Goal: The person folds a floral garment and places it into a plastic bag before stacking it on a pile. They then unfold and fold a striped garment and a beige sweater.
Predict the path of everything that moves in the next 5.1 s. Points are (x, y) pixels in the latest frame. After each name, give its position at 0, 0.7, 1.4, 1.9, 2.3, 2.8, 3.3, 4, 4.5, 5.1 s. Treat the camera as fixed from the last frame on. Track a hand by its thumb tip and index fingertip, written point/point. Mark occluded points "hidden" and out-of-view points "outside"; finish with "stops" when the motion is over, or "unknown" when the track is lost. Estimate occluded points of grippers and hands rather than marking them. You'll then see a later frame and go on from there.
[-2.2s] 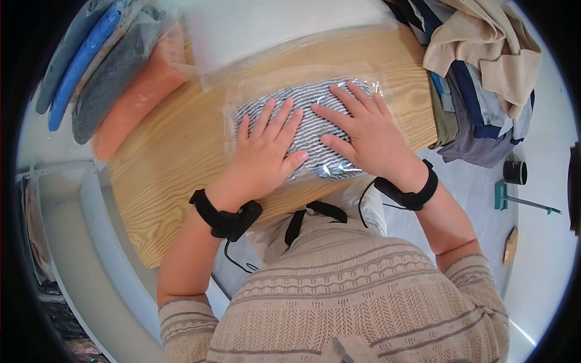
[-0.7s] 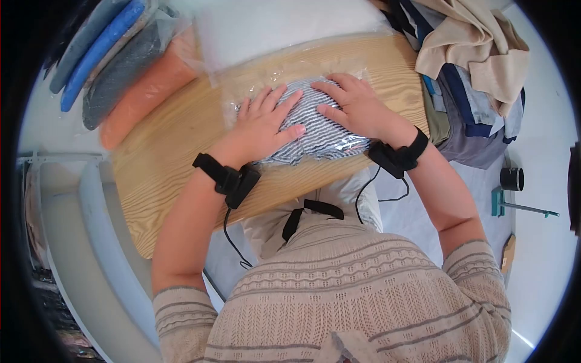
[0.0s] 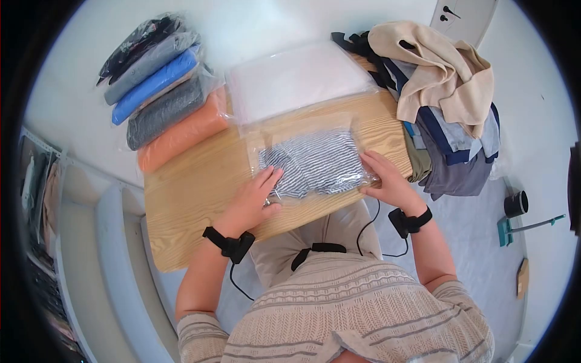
striped garment in clear plastic bag: (310, 163) (316, 165) (294, 174) (295, 174) (291, 176) (288, 174) (259, 160) (131, 23) (139, 23) (139, 23)
left hand: (279, 209)/(277, 172) (268, 193)/(265, 171) (233, 158)/(236, 155) (229, 160)/(225, 156) (248, 198)/(251, 195) (250, 198)/(245, 206) (216, 217)/(218, 217) (208, 227)/(206, 224) stops
right hand: (364, 188)/(364, 156) (369, 162)/(367, 157) (345, 192)/(336, 153) (350, 145)/(344, 147) (345, 172)/(336, 177) (340, 178)/(333, 179) (324, 147)/(309, 145) (163, 1)/(162, 4) outside unknown

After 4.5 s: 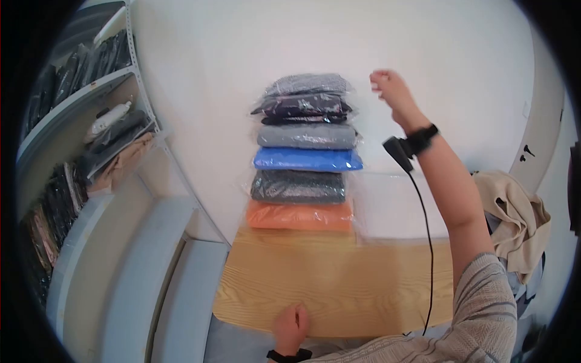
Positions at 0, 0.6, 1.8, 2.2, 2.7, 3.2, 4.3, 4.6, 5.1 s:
beige sweater: (515, 218) (515, 218) (515, 218) (515, 218) (515, 218) (514, 215) (359, 308) (349, 308) (334, 310)
left hand: (303, 309)/(301, 307) (305, 308)/(303, 304) (306, 307)/(303, 303) (305, 306)/(302, 303) (302, 307)/(299, 303) (302, 308)/(299, 307) (304, 309)/(300, 302) (306, 306)/(300, 296) (295, 303)/(287, 288)

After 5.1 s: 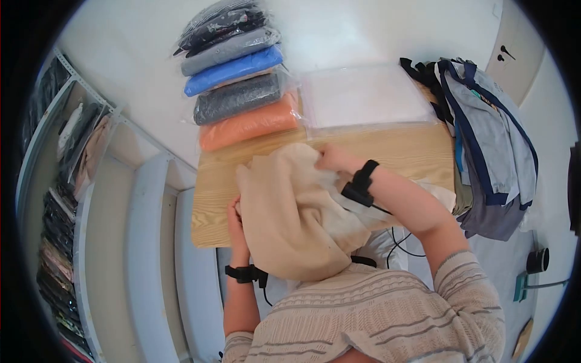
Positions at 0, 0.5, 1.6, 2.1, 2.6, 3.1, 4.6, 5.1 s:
beige sweater: (295, 211) (307, 167) (357, 204) (460, 146) (382, 129) (378, 142) (364, 177) (364, 181)
left hand: (249, 208)/(240, 195) (177, 158)/(167, 141) (336, 204)/(335, 169) (372, 239)/(376, 210) (235, 135)/(237, 134) (289, 83)/(282, 84) (278, 241)/(274, 230) (284, 245)/(284, 221)
right hand: (316, 165)/(318, 155) (431, 118)/(432, 112) (376, 180)/(369, 156) (518, 62)/(480, 45) unknown

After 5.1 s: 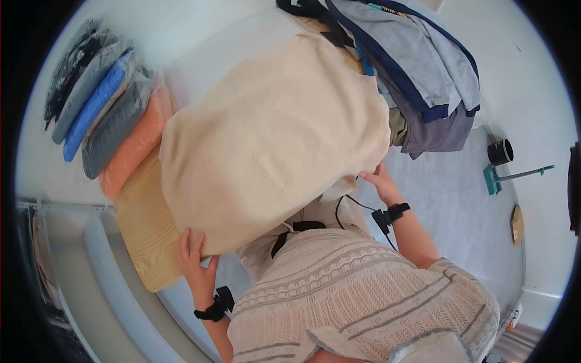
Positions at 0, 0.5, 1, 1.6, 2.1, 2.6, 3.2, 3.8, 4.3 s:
beige sweater: (272, 145) (260, 155) (248, 128) (273, 127) (284, 116) (287, 112) (284, 110) (282, 110) (279, 119)
left hand: (215, 257)/(201, 237) (205, 260)/(199, 244) (170, 207)/(162, 200) (239, 210)/(239, 196) (303, 161)/(312, 148) (246, 119)/(251, 95) (209, 129)/(215, 113) (204, 149)/(214, 143) (158, 154)/(161, 132)
right hand: (366, 166)/(367, 156) (414, 157)/(402, 144) (356, 64)/(341, 71) (371, 153)/(376, 144) (344, 142)/(332, 137) (389, 87)/(381, 96) (381, 107)/(379, 100) (376, 100)/(384, 96) (377, 103)/(381, 97)

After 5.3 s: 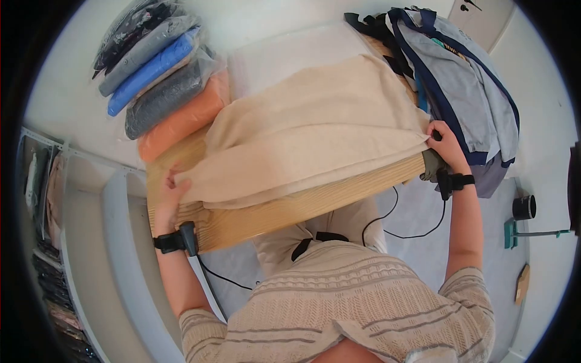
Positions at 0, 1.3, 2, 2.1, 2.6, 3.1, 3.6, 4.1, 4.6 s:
beige sweater: (307, 141) (310, 145) (295, 164) (291, 169) (290, 176) (288, 161) (297, 137) stops
left hand: (195, 187)/(188, 165) (206, 198)/(201, 166) (255, 204)/(257, 173) (255, 205)/(256, 176) (254, 204)/(256, 174) (258, 200)/(254, 168) unknown
right hand: (429, 141)/(432, 135) (373, 68)/(375, 64) (326, 122)/(327, 122) (346, 142)/(341, 142) (266, 130)/(282, 126) (297, 81)/(304, 80) outside (329, 87)/(345, 96) (376, 81)/(369, 78)

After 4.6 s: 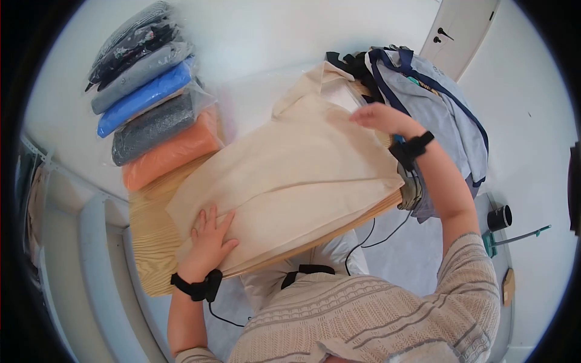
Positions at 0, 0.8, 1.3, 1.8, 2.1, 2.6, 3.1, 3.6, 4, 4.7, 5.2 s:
beige sweater: (289, 180) (267, 193) (256, 191) (254, 202) (275, 205) (293, 199) (310, 184) (319, 188) (310, 190) (297, 201) (272, 202)
left hand: (236, 245)/(231, 214) (177, 200)/(175, 189) (161, 189)/(159, 187) (157, 221)/(156, 220) (161, 227)/(164, 219) (220, 192)/(225, 179) (304, 117)/(319, 106) (304, 100)/(304, 95) (274, 243)/(267, 232) (191, 235)/(186, 216) (178, 229)/(173, 210)
right hand: (359, 122)/(352, 119) (304, 106)/(315, 101) (316, 103)/(320, 104) (364, 127)/(365, 131) (374, 150)/(371, 150) (358, 136)/(357, 132) (360, 138)/(358, 130) (363, 137)/(359, 140) (363, 136)/(359, 140) (357, 133)/(363, 141) (355, 136)/(362, 140)

